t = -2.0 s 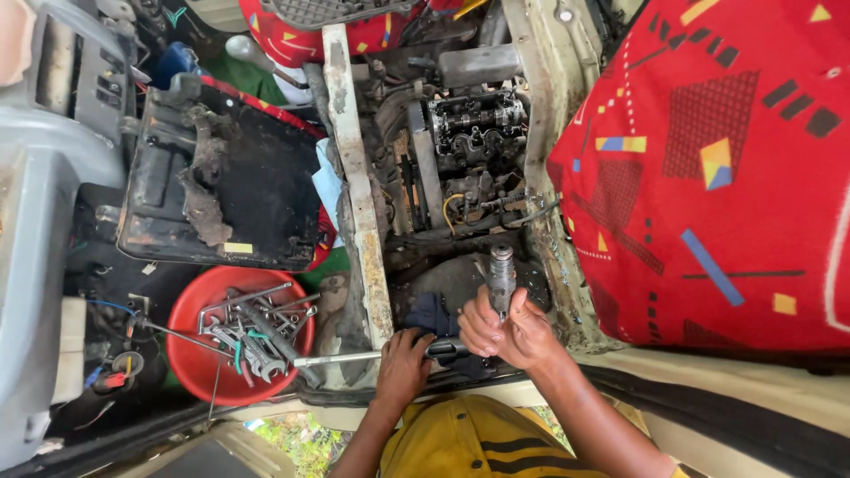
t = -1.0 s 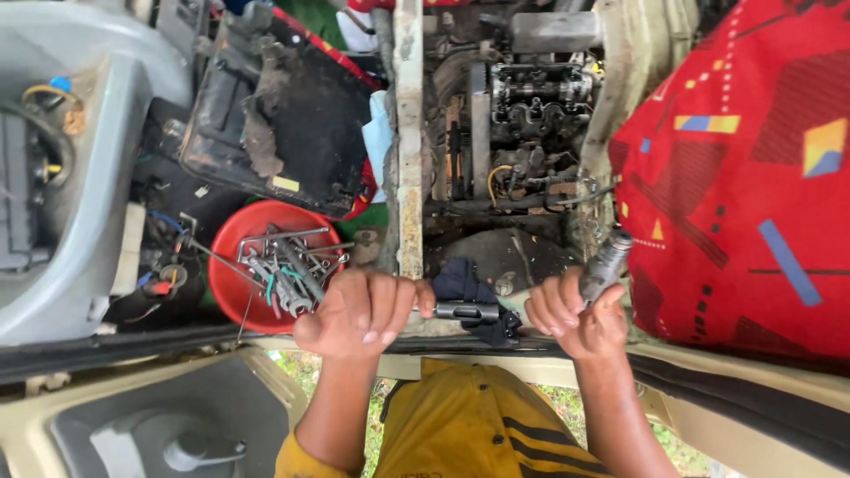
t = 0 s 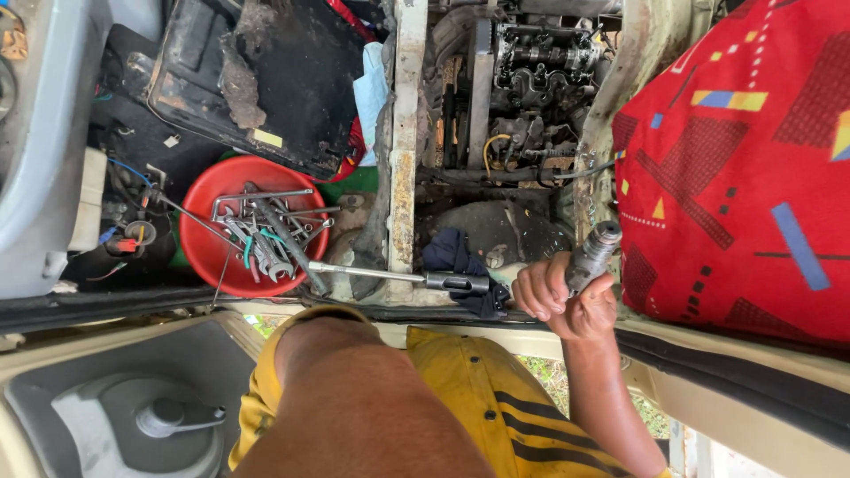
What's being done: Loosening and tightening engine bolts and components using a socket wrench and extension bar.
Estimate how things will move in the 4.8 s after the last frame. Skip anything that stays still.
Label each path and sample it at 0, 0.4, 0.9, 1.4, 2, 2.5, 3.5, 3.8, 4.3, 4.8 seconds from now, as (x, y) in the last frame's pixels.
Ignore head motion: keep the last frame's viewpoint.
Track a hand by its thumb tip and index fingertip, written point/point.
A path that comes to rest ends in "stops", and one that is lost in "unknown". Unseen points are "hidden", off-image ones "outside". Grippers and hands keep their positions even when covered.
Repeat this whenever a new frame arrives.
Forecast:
metal fuel injector: (591, 258) (592, 272) (573, 309) (553, 271) (467, 150) outside hidden hidden hidden hidden
chrome extension bar: (365, 272) (365, 272) (365, 272) (365, 272) (365, 272) (365, 272) (365, 272) (365, 272) (398, 275) (462, 270)
dark deep socket: (457, 281) (457, 281) (457, 281) (457, 281) (457, 281) (457, 281) (457, 281) (457, 281) (495, 280) (536, 189)
left hand: (309, 360)/(355, 352) (336, 318)/(369, 311) (430, 357)/(456, 335) (411, 384)/(423, 343) (47, 164)/(44, 186) (59, 181)/(50, 213) unknown
right hand: (613, 280)/(565, 301) (624, 301)/(569, 315) (588, 327)/(546, 314) (565, 297)/(529, 285) (483, 157)/(478, 179) outside (518, 249)/(523, 240) (513, 313)/(525, 288) (525, 303)/(532, 294) (518, 289)/(529, 276)

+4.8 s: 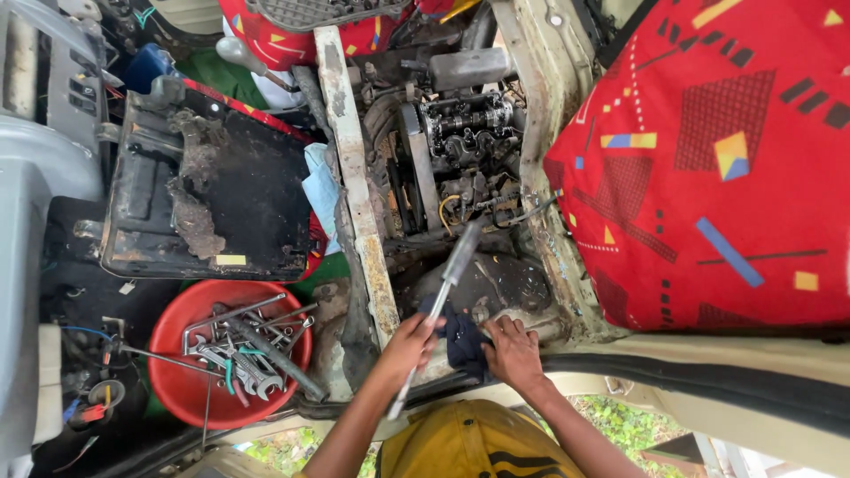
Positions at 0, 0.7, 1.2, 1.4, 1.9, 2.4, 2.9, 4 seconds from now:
chrome extension bar: (421, 345) (487, 228) (490, 203) (487, 196) (449, 198) (478, 200) (478, 200) (499, 198)
dark deep socket: (464, 251) (457, 180) (457, 176) (456, 173) (424, 178) (452, 175) (452, 175) (476, 175)
left hand: (431, 322)/(443, 326) (481, 209)/(490, 215) (482, 196)/(489, 199) (458, 231)/(461, 229) (279, 385)/(279, 384) (255, 315)/(266, 312) (226, 338)/(241, 333) (614, 262)/(584, 265)
right hand: (480, 346)/(486, 329) (503, 262)/(514, 238) (513, 215)/(506, 205) (521, 213)/(514, 201) (486, 207)/(483, 195) (510, 300)/(498, 298) (503, 319)/(491, 317) (736, 277)/(700, 289)

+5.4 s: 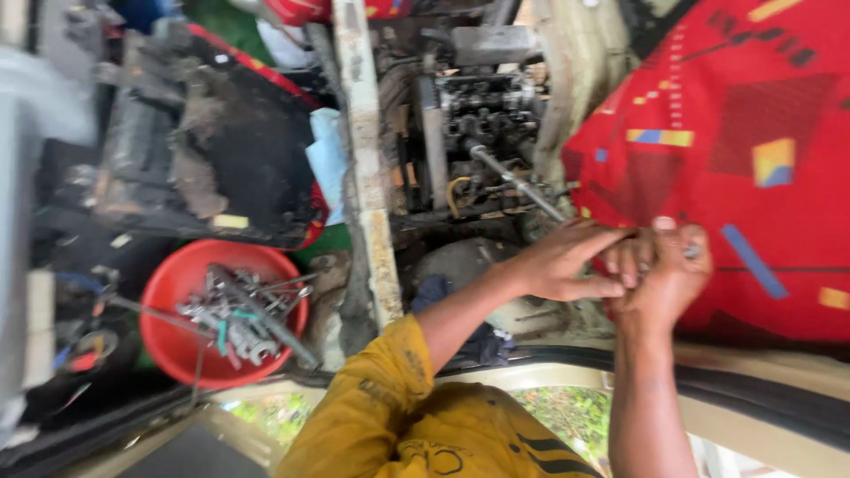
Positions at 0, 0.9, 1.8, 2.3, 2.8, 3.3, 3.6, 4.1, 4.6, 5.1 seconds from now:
chrome extension bar: (494, 165) (509, 171) (516, 175) (550, 203) (535, 181) (518, 181) (519, 174) (517, 171) stops
dark deep socket: (474, 149) (475, 138) (567, 152) (579, 153) (579, 153) (579, 153) (562, 151) (546, 137) (534, 126) (524, 117)
L-shaped socket wrench handle: (564, 220) (587, 277) (605, 277) (664, 322) (638, 289) (585, 267) (599, 257) (616, 274) (620, 256) (627, 226)
grey metal pipe: (263, 316) (273, 304) (354, 227) (338, 249) (349, 254) (351, 259) (384, 210) (525, 86) (581, 104) (386, 162)
left hand: (615, 297)/(626, 229) (275, 295)/(261, 305) (359, 237)/(371, 246) (346, 254)/(358, 262) (356, 259)/(367, 267) (359, 261)/(369, 270) (397, 224)/(405, 234) (546, 127)/(544, 138) (614, 200)/(610, 189) outside/(125, 49)
right hand: (663, 220)/(676, 245) (619, 279)/(640, 280) (650, 278)/(632, 280) (739, 336)/(698, 338) (712, 316)/(661, 318) (598, 317)/(573, 313) (620, 281)/(594, 278) (597, 256)/(588, 255) (662, 297)/(643, 247) (673, 298)/(621, 289)

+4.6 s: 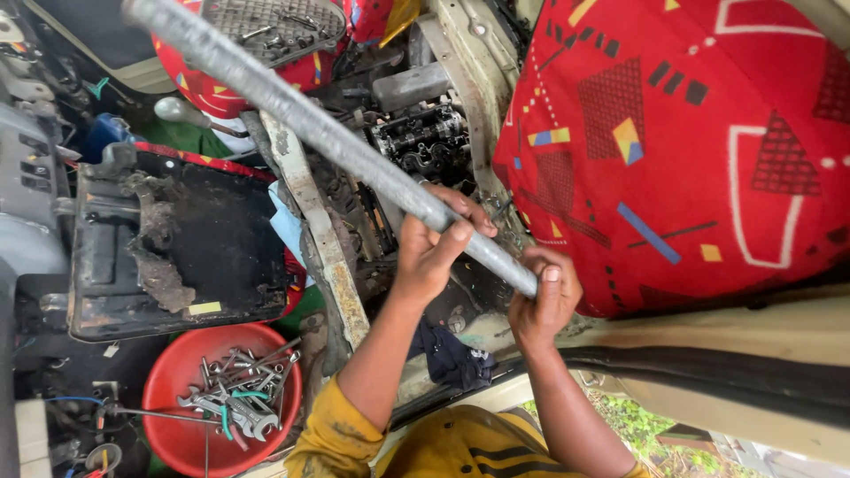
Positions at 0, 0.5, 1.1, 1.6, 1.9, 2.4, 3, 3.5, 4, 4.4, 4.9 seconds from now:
chrome extension bar: (423, 193) (421, 189) (402, 191) (400, 184) (399, 200) (423, 215) (439, 205) (442, 217) (447, 268) (453, 278) (441, 298)
dark deep socket: (389, 165) (390, 158) (368, 169) (378, 163) (381, 179) (409, 192) (422, 180) (427, 189) (418, 181) stops
L-shaped socket wrench handle: (505, 256) (465, 231) (453, 235) (483, 253) (474, 262) (501, 287) (519, 275) (520, 283) (556, 264) (573, 281) (587, 310)
grey metal pipe: (348, 150) (257, 233) (330, 352) (412, 412) (417, 416) (395, 398) (350, 432) (328, 372) (374, 375) (275, 360) (303, 343)
left hand: (452, 212)/(456, 202) outside (170, 430)/(192, 381) outside outside (339, 443)/(327, 428) (297, 473)/(288, 442) (296, 430)/(274, 430) (376, 398)/(360, 394) (294, 416)/(280, 419) (316, 381)/(304, 373)
right hand: (552, 284)/(534, 242) (572, 282)/(531, 285) (564, 270)/(525, 272) (540, 286)/(511, 277) (534, 295)/(507, 288) (555, 288)/(513, 281) (474, 236)/(459, 232) (475, 249)/(484, 224) (533, 237)/(524, 259) (593, 259)/(566, 288) (560, 282)/(540, 312)

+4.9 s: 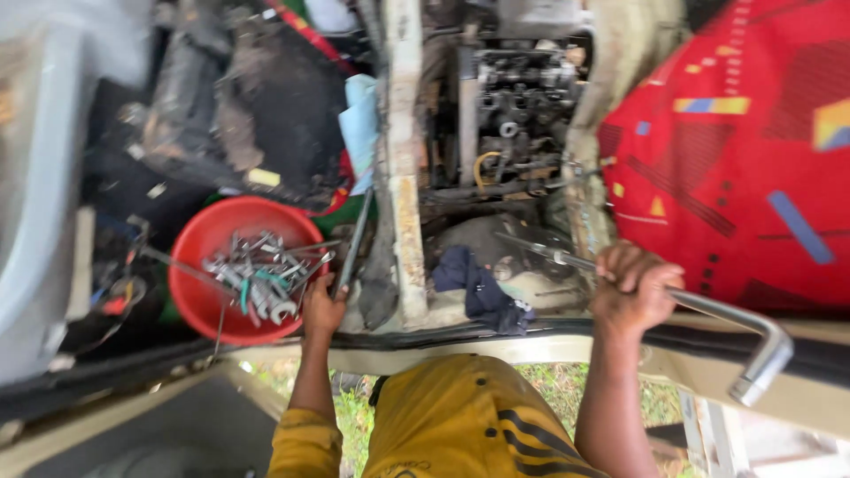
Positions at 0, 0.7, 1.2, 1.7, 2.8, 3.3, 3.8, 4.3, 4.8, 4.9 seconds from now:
chrome extension bar: (531, 246) (554, 164) (540, 151) (544, 146) (556, 152) (551, 144) (541, 141) (541, 143) (533, 130) (529, 135)
dark deep socket: (509, 129) (509, 129) (515, 124) (519, 121) (527, 128) (524, 122) (515, 125) stops
L-shaped socket wrench handle: (697, 304) (601, 316) (626, 263) (629, 237) (525, 234) (515, 203) (508, 201) (509, 199) (510, 210) (516, 219)
left hand: (348, 287)/(337, 275) (553, 169)/(560, 172) (543, 157)/(551, 167) (541, 145)/(552, 157) (470, 251)/(462, 245) (469, 213)/(454, 200) (463, 211)/(456, 199) (459, 217)/(446, 215) (460, 245)/(447, 253) (470, 259)/(457, 266)
right hand: (682, 267)/(635, 291) (579, 263)/(578, 284) (612, 229)/(594, 247) (621, 199)/(598, 220) (581, 201)/(565, 203) (565, 182)/(557, 171) (560, 176)/(551, 164) (571, 151)/(552, 156) (556, 160)/(550, 146) (553, 160)/(546, 144)

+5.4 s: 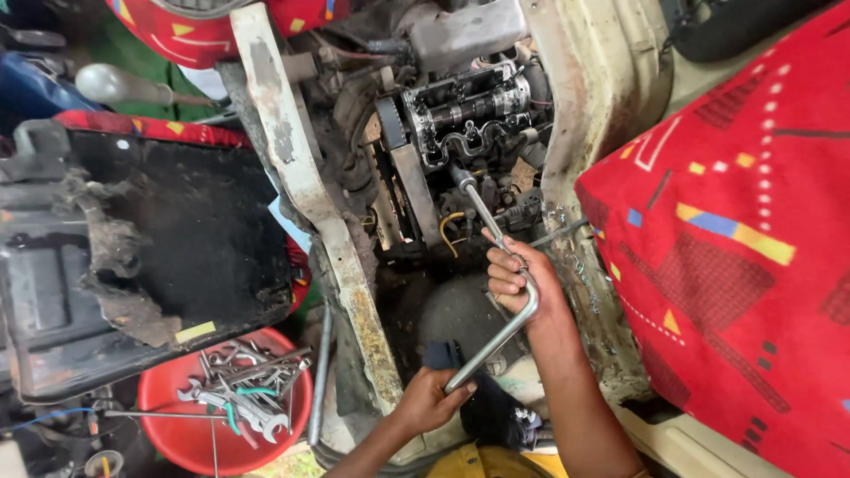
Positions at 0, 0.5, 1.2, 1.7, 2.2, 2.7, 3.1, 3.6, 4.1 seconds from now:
chrome extension bar: (485, 214) (488, 215) (501, 207) (495, 202) (497, 208) (493, 210) (510, 202) (510, 207) (502, 208)
dark deep socket: (462, 177) (470, 175) (484, 171) (479, 164) (482, 172) (476, 169) (499, 161) (494, 170) (483, 169)
L-shaped socket wrench handle: (502, 337) (461, 315) (472, 272) (466, 322) (488, 326) (517, 331) (465, 307) (471, 286) (500, 330)
left hand: (473, 391)/(461, 403) (384, 327)/(366, 315) (403, 287)/(377, 285) (405, 368)/(400, 366) (453, 378)/(439, 381) (501, 380)/(492, 392) (384, 320)/(378, 311) (390, 305)/(379, 291) (457, 383)/(447, 390)
right hand: (509, 241)/(487, 234) (506, 243)/(479, 232) (511, 228)/(488, 216) (509, 226)/(496, 223) (513, 231)/(505, 228) (509, 237)/(512, 235) (519, 230)/(501, 222) (517, 223)/(498, 216) (515, 225)/(519, 231)

